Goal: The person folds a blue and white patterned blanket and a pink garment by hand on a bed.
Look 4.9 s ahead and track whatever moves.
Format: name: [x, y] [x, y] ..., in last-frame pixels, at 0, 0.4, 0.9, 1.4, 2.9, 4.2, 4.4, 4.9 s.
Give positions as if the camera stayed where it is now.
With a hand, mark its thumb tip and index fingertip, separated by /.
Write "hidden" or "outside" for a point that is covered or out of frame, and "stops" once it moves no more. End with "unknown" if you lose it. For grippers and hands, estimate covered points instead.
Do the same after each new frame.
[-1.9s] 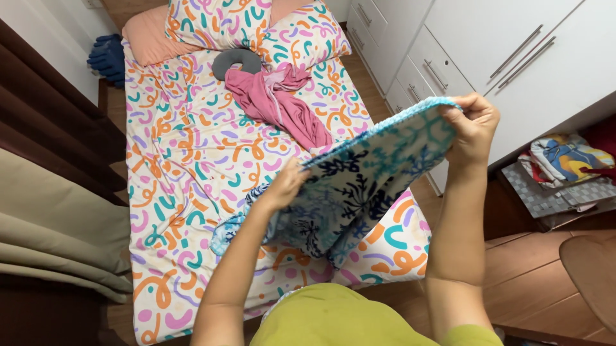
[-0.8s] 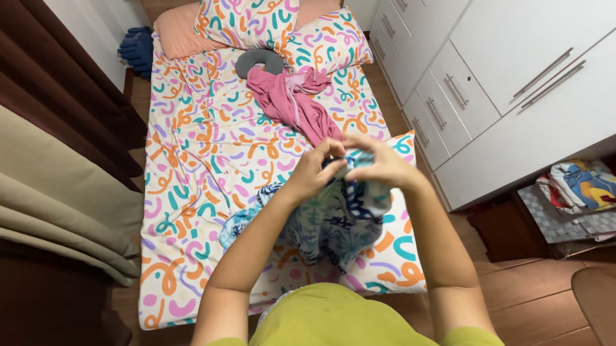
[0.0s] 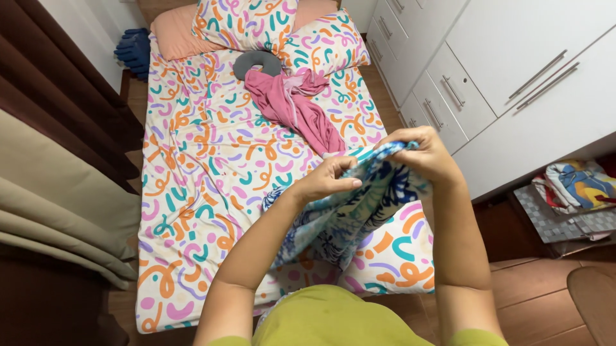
blue and white snowflake blanket: [346, 207] [356, 196] [330, 177] [330, 184] [334, 163] [351, 169] [352, 177] [346, 187]
left hand: [358, 185]/[353, 181] [337, 196]/[342, 190] [207, 191]/[206, 183] [294, 232]/[300, 223] [257, 196]/[249, 189] [274, 238]/[271, 233] [258, 235]/[258, 230] [232, 240]/[234, 234]
right hand: [390, 156]/[381, 149] [419, 119]/[413, 111] [417, 86]/[415, 80] [372, 80]/[368, 78] [404, 84]/[397, 76] [422, 77]/[421, 78] [426, 79]/[425, 75] [434, 79]/[430, 72]

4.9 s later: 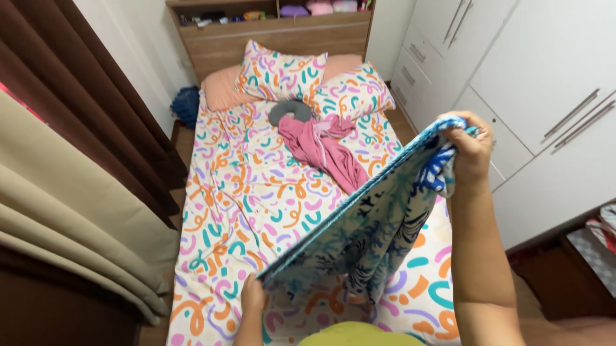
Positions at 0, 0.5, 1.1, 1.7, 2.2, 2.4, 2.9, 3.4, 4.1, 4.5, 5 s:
blue and white snowflake blanket: [371, 226] [362, 229] [315, 264] [325, 237] [329, 244] [340, 246] [340, 257] [341, 258] [339, 219] [332, 216] [280, 219]
left hand: [258, 278]/[260, 272] [219, 285]/[215, 285] [194, 148]/[201, 140] [325, 169]/[321, 161] [325, 183]/[329, 179] [344, 193]/[349, 181] [350, 203]/[350, 185] [347, 201]/[337, 186] [234, 214]/[235, 205] [197, 190]/[197, 184] [128, 161]/[129, 151]
right hand: [449, 128]/[445, 121] [482, 130]/[477, 122] [373, 225]/[360, 201] [332, 161]/[334, 168] [343, 177]/[347, 185] [348, 159]/[352, 172] [356, 168]/[343, 173] [346, 162]/[352, 186] [462, 106]/[458, 138] [465, 114]/[454, 138] [385, 182]/[381, 173]

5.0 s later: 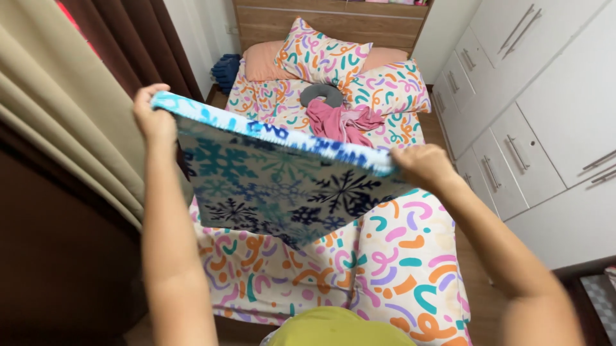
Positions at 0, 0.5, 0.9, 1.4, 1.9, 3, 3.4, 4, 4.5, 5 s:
blue and white snowflake blanket: [284, 178] [300, 206] [280, 191] [256, 143] [266, 215] [272, 212] [267, 217] stops
pillow with colorful squiggles: [409, 264] [409, 264] [409, 264] [409, 264] [409, 264] [409, 264] [409, 264] [383, 224] [401, 240] [394, 246]
left hand: [158, 94]/[160, 85] [153, 142]/[166, 134] [171, 115]/[178, 108] [127, 141]/[133, 132] [187, 250]/[196, 241] [212, 171]/[203, 177] [237, 202]/[237, 204] [295, 223]/[297, 223] [354, 247]/[358, 249] [350, 234]/[350, 239]
right hand: [395, 164]/[393, 154] [401, 169]/[401, 157] [373, 124]/[371, 114] [353, 122]/[345, 115] [317, 246]/[311, 243] [307, 181]/[322, 160] [301, 218]/[313, 199] [334, 234]/[344, 227] [416, 277]/[452, 273] [392, 245]/[412, 228]

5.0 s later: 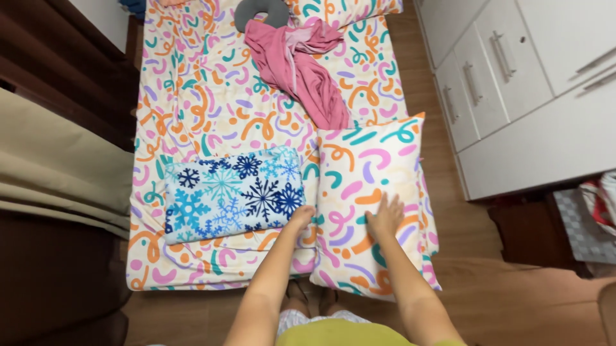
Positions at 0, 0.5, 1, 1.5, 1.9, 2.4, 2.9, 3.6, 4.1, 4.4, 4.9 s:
pink garment: [296, 65] [296, 65] [296, 65] [296, 65] [296, 65] [295, 66] [284, 76] [257, 113] [244, 178] [245, 174] [245, 181]
left hand: [318, 207]/[320, 211] [316, 156]/[316, 155] [317, 136]/[320, 137] [320, 127]/[323, 126] [324, 129]/[326, 130] [327, 119]/[327, 120] [284, 109]/[282, 108] [214, 57]/[215, 61] [195, 140]/[192, 127] [238, 237]/[214, 186] [232, 182]/[232, 172]
right hand: [365, 211]/[386, 190] [337, 164]/[351, 142] [341, 165]/[353, 148] [341, 165]/[354, 148] [342, 168]/[356, 150] [344, 163]/[357, 145] [349, 166]/[364, 147] [264, 182]/[275, 168] [252, 172]/[247, 170] [268, 156]/[259, 159] [237, 194]/[237, 170]

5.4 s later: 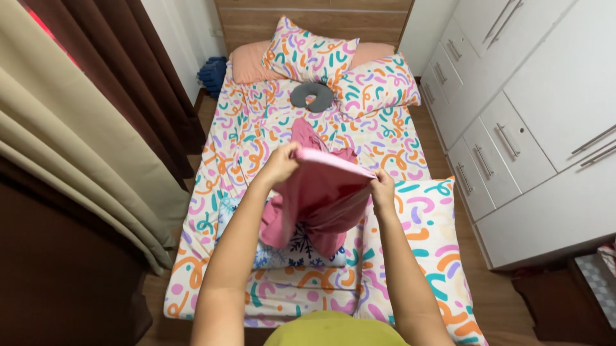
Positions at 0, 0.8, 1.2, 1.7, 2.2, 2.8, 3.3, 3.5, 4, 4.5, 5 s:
pink garment: [318, 192] [325, 196] [321, 199] [318, 196] [318, 198] [340, 182] [338, 200] [338, 213] [319, 211] [354, 203] [346, 221]
left hand: [306, 162]/[307, 157] [323, 147]/[321, 148] [333, 157]/[335, 156] [332, 155]/[341, 159] [338, 169]/[344, 172] [293, 170]/[298, 162] [169, 200]/[171, 195] [170, 191]/[172, 186] [350, 183]/[352, 176] [306, 211]/[312, 205] [204, 219]/[206, 220]
right hand: [370, 181]/[367, 177] [374, 162]/[369, 159] [331, 168]/[333, 167] [342, 166]/[334, 159] [340, 169]/[348, 158] [431, 144]/[434, 147] [588, 171]/[597, 172] [556, 171]/[567, 168] [356, 177]/[357, 175] [558, 146]/[571, 156] outside

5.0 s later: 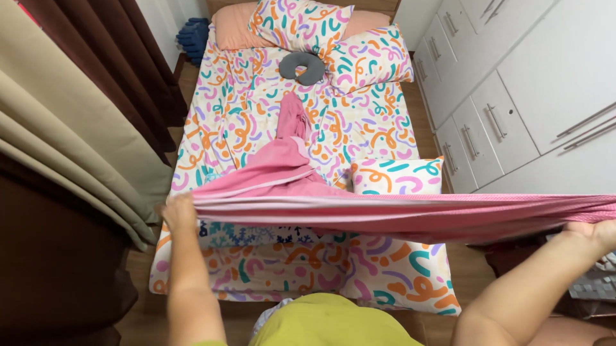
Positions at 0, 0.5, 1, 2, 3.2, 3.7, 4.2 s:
pink garment: [332, 202] [299, 203] [274, 194] [286, 197] [326, 196] [343, 201] [325, 192]
left hand: [185, 199]/[187, 199] [151, 186]/[142, 179] [343, 178]/[347, 165] [344, 171]/[344, 168] [287, 215]/[284, 210] [216, 200]/[215, 200] [331, 168]/[330, 162]
right hand: outside [507, 176]/[508, 182] [351, 165]/[353, 164] [380, 148]/[386, 148] [581, 111]/[586, 111] unknown

